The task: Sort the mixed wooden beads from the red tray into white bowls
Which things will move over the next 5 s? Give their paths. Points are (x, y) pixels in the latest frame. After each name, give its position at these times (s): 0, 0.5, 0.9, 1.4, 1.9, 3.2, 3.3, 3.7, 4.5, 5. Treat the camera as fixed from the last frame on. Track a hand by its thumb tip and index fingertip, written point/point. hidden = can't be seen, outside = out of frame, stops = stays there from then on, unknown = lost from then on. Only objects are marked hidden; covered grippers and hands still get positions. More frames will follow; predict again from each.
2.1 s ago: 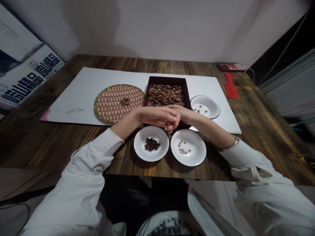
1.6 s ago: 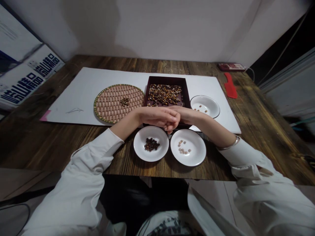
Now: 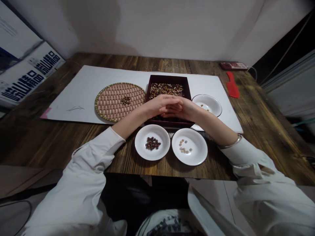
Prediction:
left hand: (181, 99)/(181, 104) (169, 90)/(170, 91) (164, 87)/(166, 88) (168, 91)/(170, 92) (170, 96)/(176, 95) (170, 97)/(177, 97) stops
right hand: (169, 99)/(163, 100) (170, 96)/(165, 97) (169, 99)/(165, 100) (169, 101)/(161, 104) (169, 102)/(161, 104) (168, 103)/(161, 105) (168, 103)/(161, 105) (171, 111)/(162, 107) (168, 110)/(160, 108) (167, 110)/(161, 108)

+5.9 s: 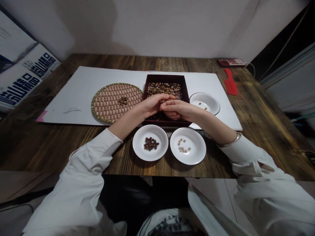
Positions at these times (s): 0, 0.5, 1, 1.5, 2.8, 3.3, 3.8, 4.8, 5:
right hand: (161, 108)/(169, 111) (160, 107)/(165, 110) (160, 109)/(163, 111) (165, 105)/(163, 102) (186, 100)/(189, 101) (183, 101)/(186, 104) (182, 102)/(186, 104) (182, 101)/(188, 102) (183, 100)/(188, 102)

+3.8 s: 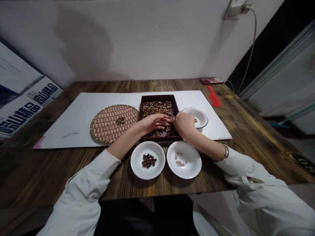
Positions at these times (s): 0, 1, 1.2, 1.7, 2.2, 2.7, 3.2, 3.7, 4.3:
left hand: (165, 116)/(169, 117) (165, 116)/(169, 118) (165, 116)/(170, 118) (165, 116)/(169, 118) (164, 115)/(167, 116) (164, 117)/(165, 115) (164, 117)/(167, 113) (166, 118)/(167, 119) (154, 104)/(161, 104)
right hand: (175, 117)/(178, 119) (175, 117)/(180, 117) (175, 116)/(180, 117) (173, 117)/(173, 116) (169, 119)/(169, 119) (164, 123)/(164, 120) (162, 120)/(161, 122) (160, 124)/(161, 122) (158, 120)/(160, 120)

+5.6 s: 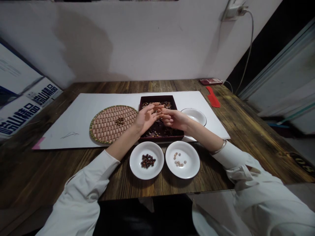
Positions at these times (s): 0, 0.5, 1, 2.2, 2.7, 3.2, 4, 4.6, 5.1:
left hand: (154, 106)/(159, 104) (168, 125)/(170, 116) (167, 124)/(169, 120) (167, 118)/(169, 118) (168, 119)/(169, 120) (166, 123)/(169, 117) (165, 123)/(168, 121) (163, 127)/(169, 118) (163, 127)/(170, 117)
right hand: (161, 112)/(164, 113) (162, 111)/(163, 110) (163, 110)/(161, 109) (167, 112)/(164, 105) (167, 117)/(163, 106) (164, 117)/(163, 109) (166, 120)/(162, 114) (164, 123)/(159, 123) (161, 124)/(156, 123)

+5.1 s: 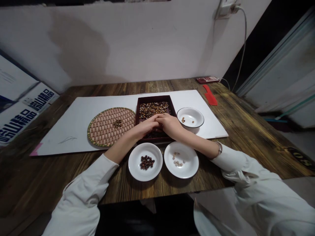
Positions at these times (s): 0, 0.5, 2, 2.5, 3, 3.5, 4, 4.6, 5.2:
left hand: (161, 127)/(168, 117) (162, 126)/(168, 116) (163, 122)/(166, 119) (164, 121)/(164, 115) (166, 123)/(165, 117) (166, 123)/(166, 119) (166, 123)/(167, 120) (166, 123)/(167, 120) (162, 118)/(164, 117)
right hand: (159, 124)/(154, 123) (159, 123)/(156, 125) (167, 118)/(169, 116) (169, 115)/(171, 114) (171, 116)/(173, 115) (170, 116)/(173, 115) (170, 116)/(173, 115) (170, 116)/(173, 115) (167, 117)/(169, 113)

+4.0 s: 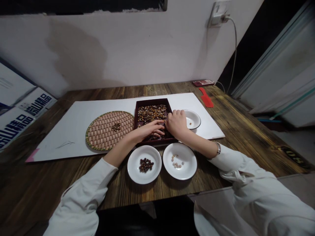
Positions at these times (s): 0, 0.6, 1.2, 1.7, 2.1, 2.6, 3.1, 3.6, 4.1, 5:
left hand: (164, 126)/(165, 122) (164, 125)/(165, 123) (160, 121)/(162, 119) stops
right hand: (167, 119)/(171, 118) (167, 119)/(170, 118) (165, 119)/(167, 115) (162, 123)/(162, 116) (163, 124)/(163, 121) (164, 123)/(163, 121) (165, 123)/(164, 122) (165, 124)/(163, 122) stops

